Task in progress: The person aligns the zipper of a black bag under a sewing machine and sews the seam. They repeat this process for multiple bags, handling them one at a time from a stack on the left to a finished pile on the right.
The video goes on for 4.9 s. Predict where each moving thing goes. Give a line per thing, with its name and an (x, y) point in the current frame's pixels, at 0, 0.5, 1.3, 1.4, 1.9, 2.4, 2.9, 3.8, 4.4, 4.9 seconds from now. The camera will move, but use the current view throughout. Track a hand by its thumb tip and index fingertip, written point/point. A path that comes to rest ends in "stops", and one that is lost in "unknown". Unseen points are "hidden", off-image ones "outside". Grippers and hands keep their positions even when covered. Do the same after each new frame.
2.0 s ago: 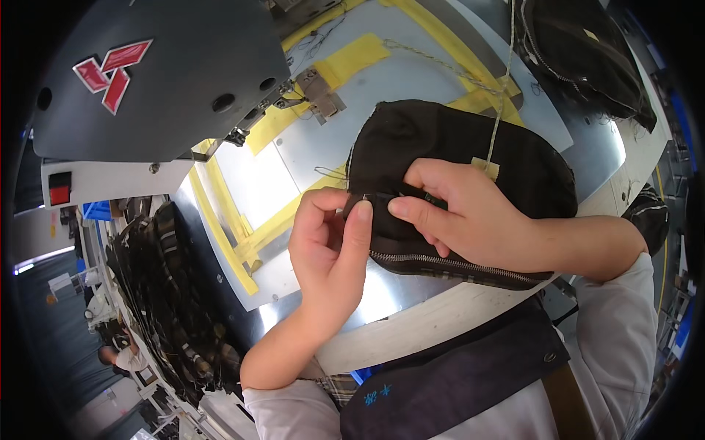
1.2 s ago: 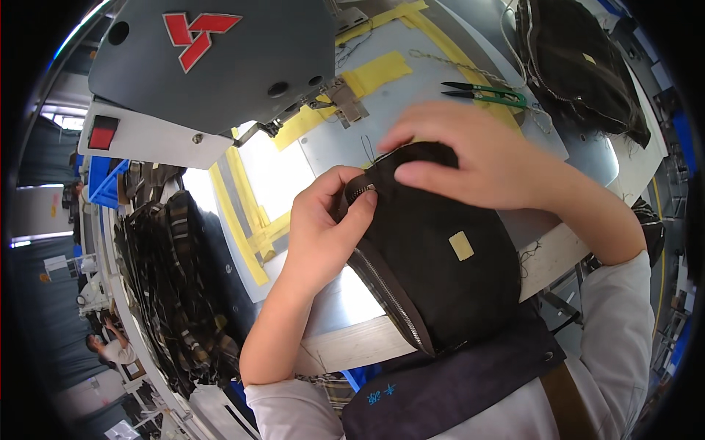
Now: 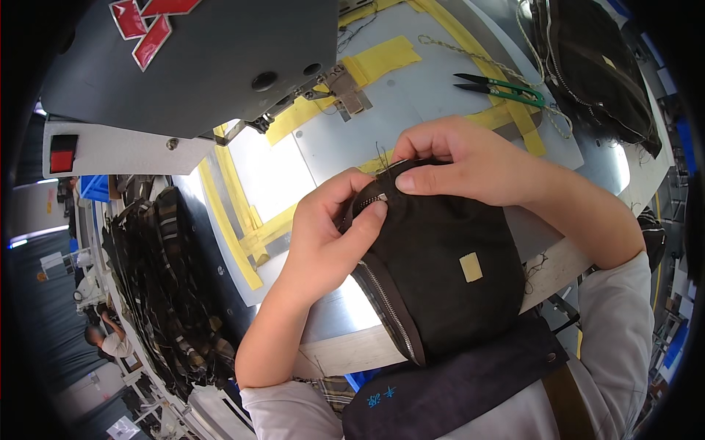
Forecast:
black zippered bag with yellow label: (443, 262) (443, 261) (540, 161) (601, 74) (615, 74) stops
green thread snips: (504, 89) (504, 89) (504, 89) (504, 89) (504, 89) (504, 89) (489, 99) hidden hidden (545, 66)
black zippered bag with yellow label: hidden hidden hidden hidden hidden hidden hidden hidden (135, 336) (118, 366)
left hand: (384, 206)/(381, 199) (386, 208)/(380, 196) (390, 208)/(373, 151) (389, 196)/(384, 159) (396, 206)/(396, 180) (407, 214)/(412, 197) (329, 263)/(326, 232) (137, 333)/(127, 319) (108, 331)/(116, 321) outside/(102, 404)
right hand: (399, 186)/(398, 186) (397, 180)/(396, 181) (594, 143)/(581, 109) unknown

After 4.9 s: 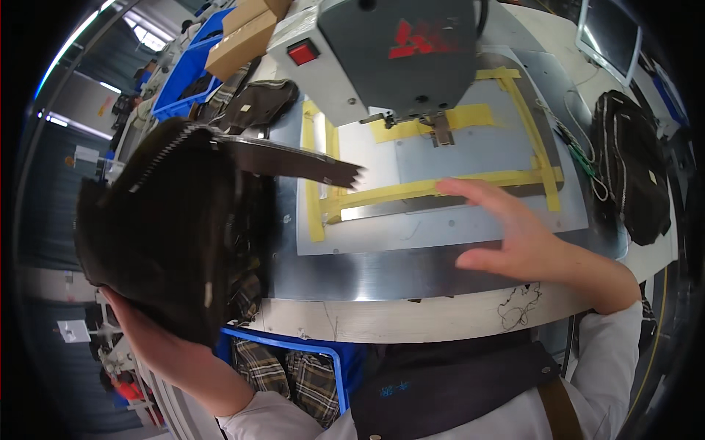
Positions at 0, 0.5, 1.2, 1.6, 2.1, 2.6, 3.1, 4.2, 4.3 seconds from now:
black zippered bag with yellow label: (165, 231) (455, 255) (471, 252) (458, 249) (440, 241) (444, 248) (447, 245) (440, 247) (440, 247)
left hand: (101, 290)/(113, 255) (383, 212)/(373, 179) (458, 186)/(450, 169) (437, 183)/(438, 160) (432, 176)/(435, 170) (444, 193)/(441, 180) (448, 190)/(445, 186) (440, 186)/(440, 178) (440, 187)/(441, 178)
right hand: (459, 260)/(445, 189) (469, 194)/(481, 209) (461, 182)/(457, 185) (463, 183)/(461, 175) (457, 170)/(461, 168) (456, 187)/(456, 186) (457, 173)/(460, 171) (460, 184)/(459, 172) (460, 183)/(459, 172)

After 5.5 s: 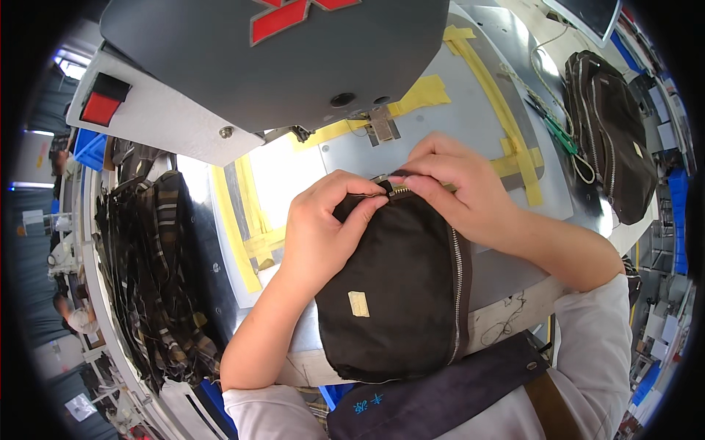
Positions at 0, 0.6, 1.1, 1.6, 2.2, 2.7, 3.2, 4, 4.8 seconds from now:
left hand: (378, 201)/(371, 193) (389, 217)/(385, 209) (379, 210)/(373, 201) (386, 203)/(381, 199) (383, 208)/(376, 199) (379, 203)/(371, 197) (384, 208)/(373, 200) (381, 209)/(372, 202) (376, 200)/(371, 194)
right hand: (409, 186)/(408, 180) (406, 188)/(412, 196) (409, 205)/(406, 200) (402, 193)/(403, 192) (401, 200)/(406, 197) (407, 203)/(414, 197) (399, 197)/(401, 192) (397, 205)/(400, 197) (401, 203)/(404, 189)

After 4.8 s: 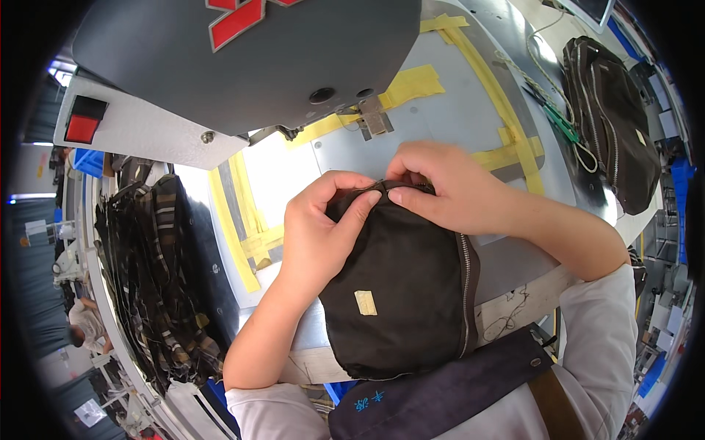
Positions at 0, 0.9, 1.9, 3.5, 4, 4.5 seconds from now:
left hand: (370, 195)/(365, 189) (365, 190)/(359, 184) (363, 185)/(356, 179) (382, 181)/(374, 174) (367, 180)/(362, 173) (368, 181)/(364, 176)
right hand: (396, 197)/(398, 183) (394, 193)/(402, 182) (391, 186)/(399, 178) (421, 172)/(420, 162) unknown

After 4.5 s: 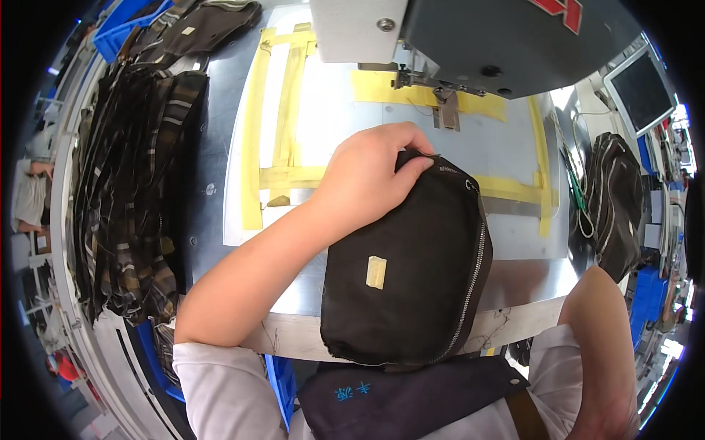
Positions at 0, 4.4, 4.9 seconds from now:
left hand: (422, 162)/(417, 156) (435, 164)/(432, 154) (435, 164)/(432, 155)

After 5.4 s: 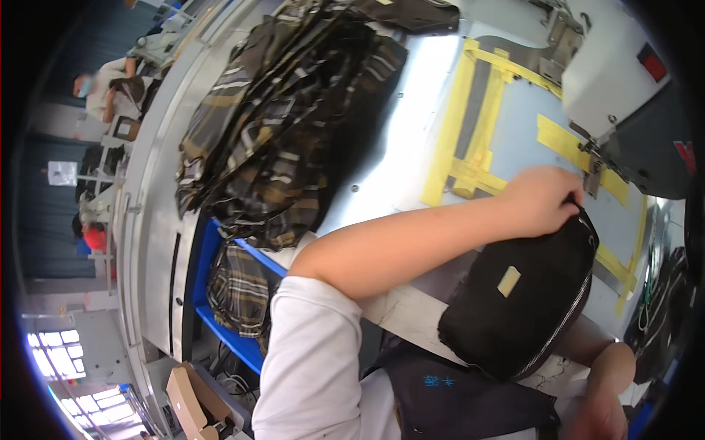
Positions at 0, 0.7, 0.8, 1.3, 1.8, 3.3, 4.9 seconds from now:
black zippered bag with yellow label: (522, 297) (528, 281) (528, 281) (524, 284) (526, 285) (523, 286) (529, 287)
left hand: (570, 210)/(570, 201) (557, 200)/(556, 193) (557, 199)/(557, 192) (559, 207)/(559, 200) (560, 215)/(560, 205) (563, 214)/(560, 204) (558, 212)/(554, 203)

